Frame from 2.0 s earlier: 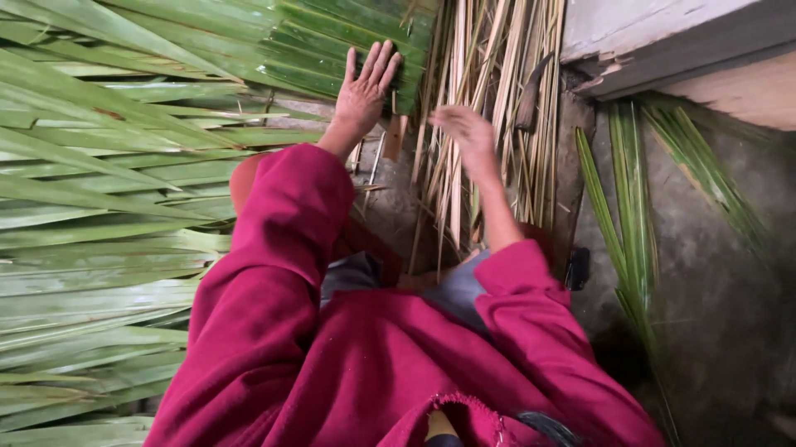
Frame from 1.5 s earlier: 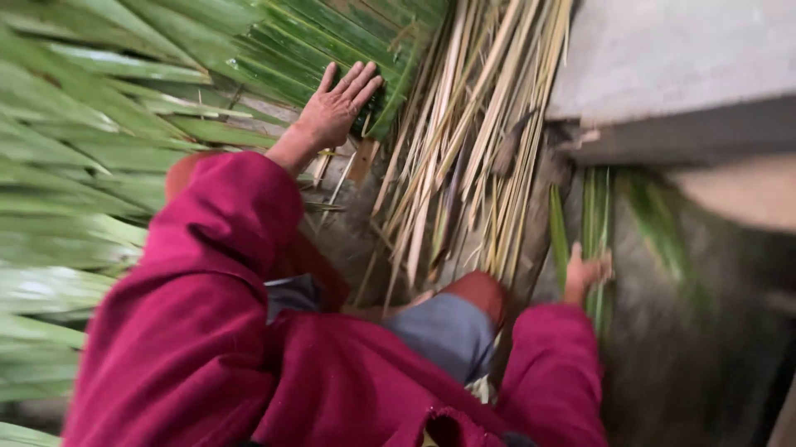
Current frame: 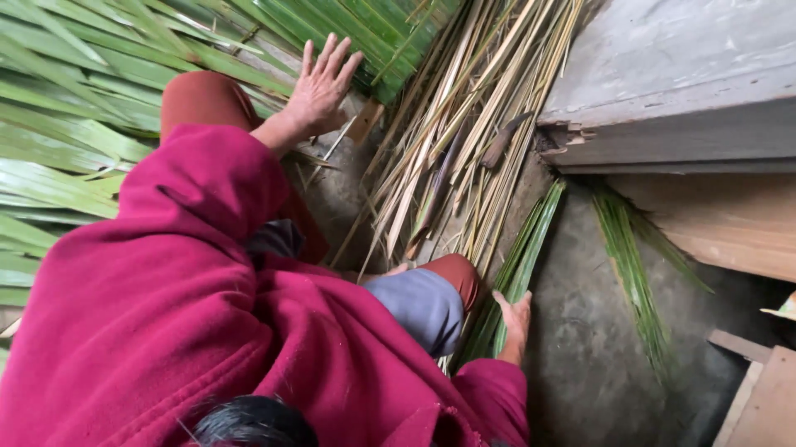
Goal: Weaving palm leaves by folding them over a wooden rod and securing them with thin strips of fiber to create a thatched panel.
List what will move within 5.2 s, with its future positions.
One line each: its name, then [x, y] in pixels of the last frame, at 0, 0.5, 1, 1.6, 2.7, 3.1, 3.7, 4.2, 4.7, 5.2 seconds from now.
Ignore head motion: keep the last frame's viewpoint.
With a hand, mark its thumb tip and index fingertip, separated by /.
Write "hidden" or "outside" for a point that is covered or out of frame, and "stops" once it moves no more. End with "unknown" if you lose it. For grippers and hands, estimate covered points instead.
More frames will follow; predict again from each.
brown-streaked palm leaves: [522, 267] [496, 263] [468, 251] [438, 198] [430, 180] [418, 173] [424, 179] [421, 178] [418, 188] [409, 174]
broad dark green palm leaf: hidden hidden hidden hidden hidden [473, 152] [467, 179] [467, 189] [466, 200] [472, 196]
long narrow bright green palm leaf: [501, 292] [466, 294] [461, 296] hidden [426, 221] stops
left hand: [333, 107]/[356, 52] [334, 116]/[333, 87] [331, 134]/[333, 112] [339, 137]/[342, 115] [445, 159]/[443, 143] [443, 150]/[441, 149] [442, 148]/[436, 152] [440, 149]/[431, 156] [438, 157]/[429, 165] [423, 150]/[415, 161]
right hand: [496, 295]/[529, 294] [486, 294]/[503, 286] [482, 300]/[506, 289] [451, 239]/[464, 231] [471, 226]/[480, 213] [476, 203]/[493, 187] [473, 207]/[486, 185] [472, 208]/[483, 187] [472, 215]/[482, 192] [468, 200]/[471, 177]

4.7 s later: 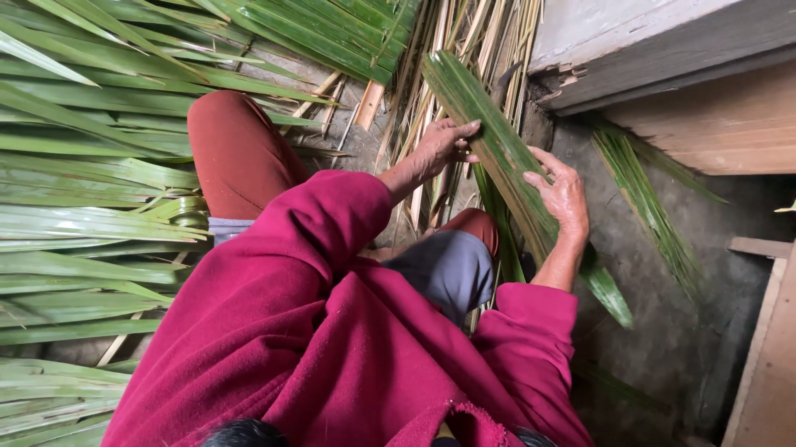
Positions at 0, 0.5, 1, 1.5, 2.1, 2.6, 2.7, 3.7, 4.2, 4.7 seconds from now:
brown-streaked palm leaves: [504, 174] [494, 159] [448, 142] [382, 110] [379, 105] [373, 106] [372, 106] [381, 107] [379, 106] [389, 118]
broad dark green palm leaf: [517, 161] [524, 156] [474, 130] [406, 103] [400, 100] [394, 101] [393, 101] [411, 109] [407, 107] [407, 103]
left hand: [482, 121]/[472, 130] [464, 115]/[456, 128] [407, 112]/[397, 129] [331, 77]/[332, 84] [335, 69]/[331, 77] [335, 74]/[332, 82] [336, 74]/[332, 83] [379, 97]/[372, 116] [378, 95]/[371, 109] [378, 103]/[369, 107]
right hand: [525, 176]/[533, 149] [520, 161]/[520, 135] [471, 135]/[463, 112] [412, 109]/[414, 83] [408, 107]/[421, 104] [395, 96]/[412, 113] [395, 96]/[413, 112] [391, 92]/[411, 108] [391, 91]/[413, 110] [400, 100]/[416, 96]

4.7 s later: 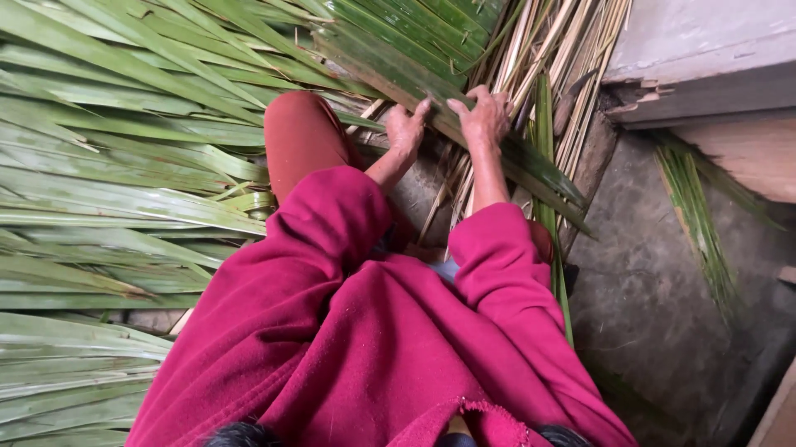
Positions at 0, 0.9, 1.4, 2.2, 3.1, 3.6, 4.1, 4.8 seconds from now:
broad dark green palm leaf: [458, 106] [518, 125] [624, 180] [560, 195] stops
left hand: [428, 104]/[419, 107] [431, 107]/[423, 87] [435, 110]/[429, 82] [439, 116]/[434, 97] [435, 105]/[431, 102] [428, 98]/[420, 98] stops
right hand: [451, 102]/[468, 98] [519, 125]/[520, 119] [635, 193]/[638, 177] [460, 131]/[469, 98] [464, 128]/[466, 95] [460, 129]/[458, 96] [456, 123]/[453, 92] [451, 118]/[450, 90]

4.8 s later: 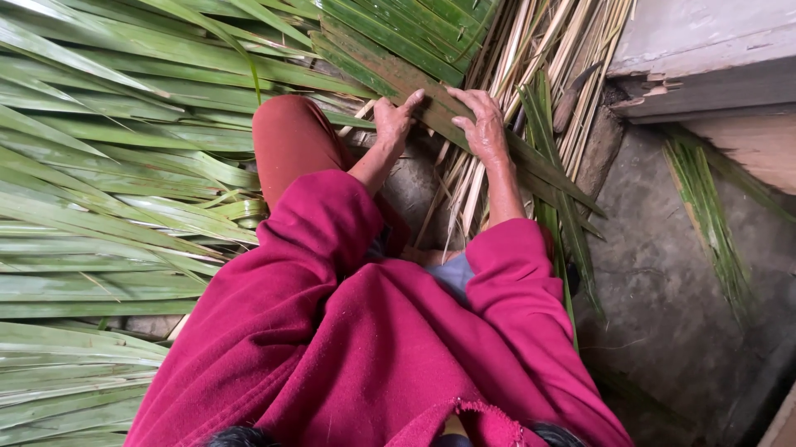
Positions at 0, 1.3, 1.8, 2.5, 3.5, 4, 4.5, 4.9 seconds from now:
brown-streaked palm leaves: [439, 109] [438, 104] [437, 100] [416, 80] [393, 41] [390, 68] stops
left hand: [424, 94]/[414, 101] [419, 88]/[416, 105] [424, 87]/[418, 110] [437, 80]/[441, 89] [431, 52]/[408, 55] [387, 49]/[382, 58] [378, 56]/[376, 69] [381, 53]/[380, 69]
right hand: [451, 119]/[449, 91] [445, 99]/[466, 123] [451, 93]/[472, 122] [471, 84]/[467, 94] [472, 87]/[467, 82] [477, 89]/[465, 84] [472, 102]/[469, 95] [474, 100]/[468, 94]

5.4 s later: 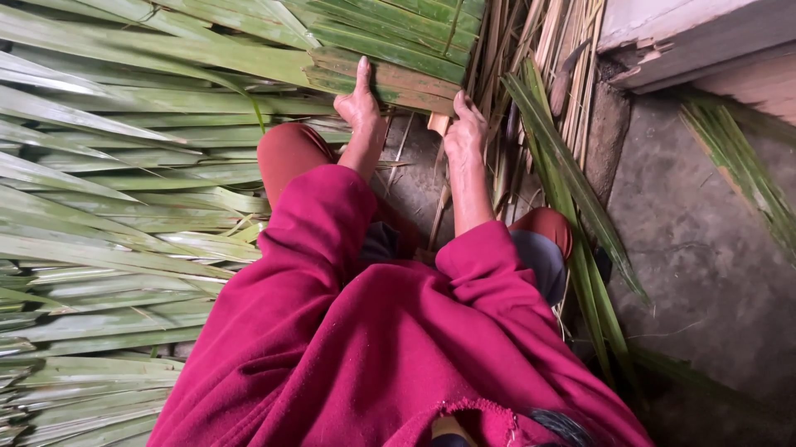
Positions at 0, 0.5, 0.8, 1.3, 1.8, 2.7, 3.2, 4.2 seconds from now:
thin fiber stitching strip: [453, 27] [453, 27] [453, 27] [453, 27] [453, 27] outside outside [465, 48]
thatched palm panel on wooden rod: [400, 30] [400, 30] [396, 24] [390, 26] [393, 25] outside outside [395, 6]
left hand: [363, 62]/[365, 81] [366, 58]/[366, 81] [363, 53]/[366, 81] [411, 70]/[410, 82] [416, 72]/[416, 83] [418, 65]/[419, 71] [418, 55]/[416, 68] [412, 60]/[416, 68]
right hand: [463, 95]/[465, 101] [454, 72]/[464, 80] [444, 73]/[466, 75] [444, 70]/[460, 73] [444, 68]/[458, 69] outside outside [456, 49]/[456, 42]

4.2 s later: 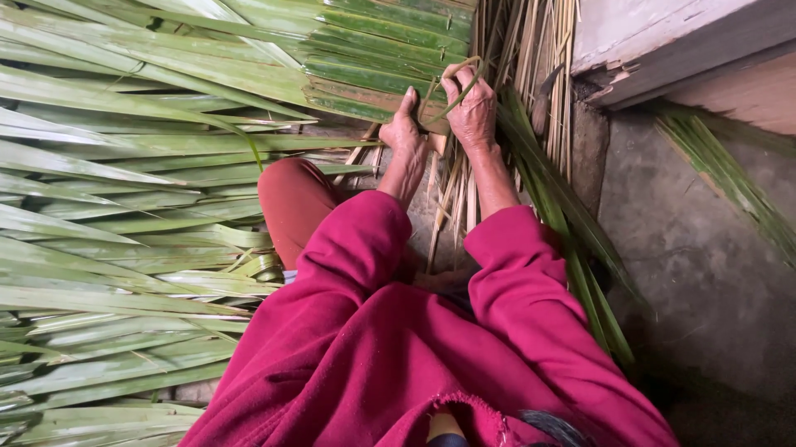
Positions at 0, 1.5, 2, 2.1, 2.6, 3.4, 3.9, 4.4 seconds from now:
brown-streaked palm leaves: [368, 103] [383, 88] [378, 91] [376, 91] [375, 88] [369, 95] [365, 110] [365, 115]
thin fiber stitching strip: [454, 81] [451, 36] [451, 50] [450, 50] [445, 51] [442, 71] [434, 95] [431, 104]
thatched palm panel on wooden rod: [388, 47] [406, 30] [401, 34] [399, 34] [396, 33] [392, 41] [388, 54] [388, 64]
left hand: [407, 92]/[411, 100] [426, 71]/[425, 74] [419, 75]/[420, 81] [418, 75]/[420, 81] [418, 72]/[420, 80] [412, 85]/[414, 101] [414, 100]/[403, 109] [412, 102]/[401, 114]
right hand: [447, 81]/[446, 75] [446, 135]/[449, 128] [445, 119]/[454, 99] [441, 120]/[447, 98] [437, 122]/[446, 102] [471, 103]/[472, 91] [443, 108]/[437, 111] [439, 149]/[434, 154]

